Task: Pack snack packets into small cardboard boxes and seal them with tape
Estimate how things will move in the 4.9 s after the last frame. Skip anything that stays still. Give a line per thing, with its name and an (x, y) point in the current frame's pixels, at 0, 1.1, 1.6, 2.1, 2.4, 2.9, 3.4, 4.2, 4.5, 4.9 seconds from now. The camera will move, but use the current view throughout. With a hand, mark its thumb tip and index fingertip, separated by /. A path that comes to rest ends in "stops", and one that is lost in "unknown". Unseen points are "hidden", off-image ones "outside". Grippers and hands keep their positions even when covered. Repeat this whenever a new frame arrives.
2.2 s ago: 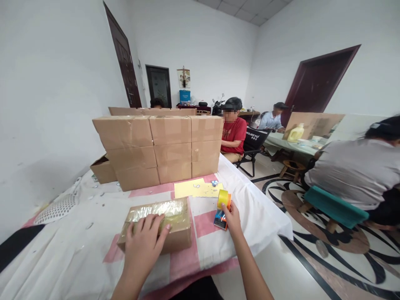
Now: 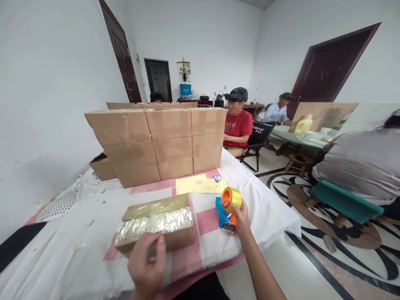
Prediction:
blue and orange tape dispenser with yellow roll: (228, 208) (227, 213) (230, 212) (230, 215) (230, 212) (244, 244) (235, 258) (248, 246) (252, 242) (224, 208)
left hand: (164, 238)/(167, 234) (227, 223)/(226, 224) (228, 225)/(227, 234) (228, 244)/(227, 247) (232, 246)/(224, 245) (237, 281)/(227, 289) outside unknown
right hand: (232, 202)/(231, 196) (236, 204)/(229, 203) (241, 204)/(235, 203) (242, 201)/(235, 201) (228, 204)/(228, 201) (265, 235)/(250, 233) (263, 239)/(243, 257) unknown

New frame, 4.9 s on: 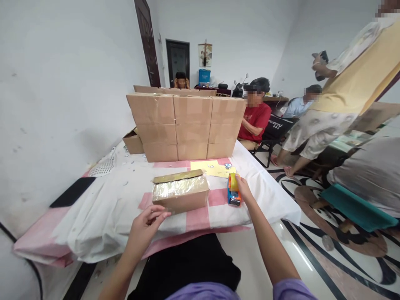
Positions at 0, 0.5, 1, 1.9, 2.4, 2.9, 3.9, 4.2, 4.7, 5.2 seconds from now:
left hand: (168, 212)/(163, 211) (179, 204)/(178, 206) (173, 196)/(173, 187) (175, 202)/(178, 193) (173, 203)/(177, 194) (174, 203)/(178, 193) stops
right hand: (237, 172)/(236, 179) (186, 205)/(186, 207) (185, 175)/(186, 178) (198, 163)/(201, 161) (227, 167)/(228, 166) (227, 168)/(228, 167) (232, 166)/(229, 165) (231, 166)/(228, 164) (230, 166)/(228, 167) (232, 162)/(230, 162)

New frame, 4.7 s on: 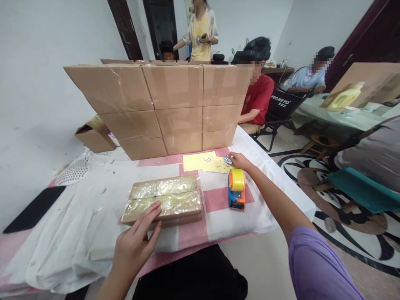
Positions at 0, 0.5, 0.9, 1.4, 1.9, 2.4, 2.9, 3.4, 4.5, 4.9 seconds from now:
small cardboard box with taped flaps: (163, 201) (163, 201) (162, 201) (163, 200) (160, 199) (161, 199) (161, 201) (278, 135) (250, 135) (250, 135)
small cardboard box with taped flaps: (96, 136) (96, 136) (96, 136) (96, 136) (96, 136) (96, 136) (96, 136) (96, 136) (92, 131) (75, 130)
small white and blue sticker: hidden (232, 151) (232, 162) (198, 198) hidden hidden hidden hidden (251, 145) (251, 145)
left hand: (158, 221)/(161, 209) (159, 221)/(161, 209) (158, 222)/(160, 210) (158, 223)/(160, 212) (161, 224)/(159, 212) (163, 226)/(158, 212) (153, 231)/(155, 217) (167, 230)/(170, 217) (105, 134)/(98, 129) (69, 126)/(68, 124)
right hand: (230, 158)/(228, 159) (232, 154)/(230, 155) (234, 161)/(233, 163) (200, 194)/(201, 196) (202, 206)/(194, 195) (202, 214)/(195, 199) (191, 231)/(197, 180) (267, 155)/(317, 145) (257, 173)/(259, 171) (257, 174)/(260, 172)

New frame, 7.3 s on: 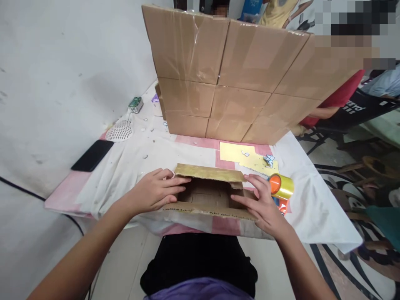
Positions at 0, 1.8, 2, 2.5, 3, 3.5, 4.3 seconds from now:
small cardboard box with taped flaps: (208, 192) hidden (210, 195) (207, 194) (207, 194) (212, 202) (205, 187)
green and white snack packet: (136, 104) (139, 99) (138, 105) (188, 155) (207, 180) (202, 186) (207, 184)
left hand: (176, 199)/(187, 189) (142, 102)/(136, 96) (135, 93)/(124, 83) (169, 133)/(168, 130) (196, 201)/(182, 167) (199, 235)/(203, 214) (181, 221)/(158, 178)

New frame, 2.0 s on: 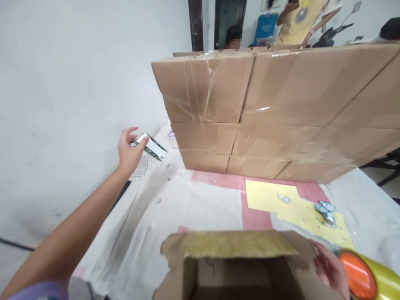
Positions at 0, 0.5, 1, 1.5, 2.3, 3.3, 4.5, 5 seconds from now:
small cardboard box with taped flaps: (238, 268) outside outside outside outside outside (238, 297) (247, 284)
green and white snack packet: (152, 147) (202, 261) outside (226, 274) (233, 260) (233, 260) (233, 260) hidden
left hand: (148, 139)/(139, 130) (162, 271)/(168, 231) outside/(191, 290) outside outside/(157, 286) outside/(216, 268) outside/(186, 250) unknown

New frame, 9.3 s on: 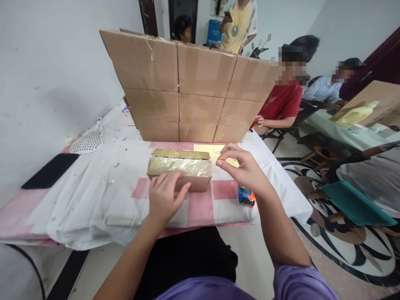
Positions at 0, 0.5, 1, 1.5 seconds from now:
small cardboard box with taped flaps: (180, 170) (180, 170) (179, 171) (190, 164)
left hand: (188, 183)/(183, 174) (192, 180)/(194, 168) (189, 182)/(195, 174) (194, 180)/(202, 178)
right hand: (215, 162)/(218, 170) (194, 160)/(197, 163) (203, 189)/(203, 153) (206, 194)/(216, 162)

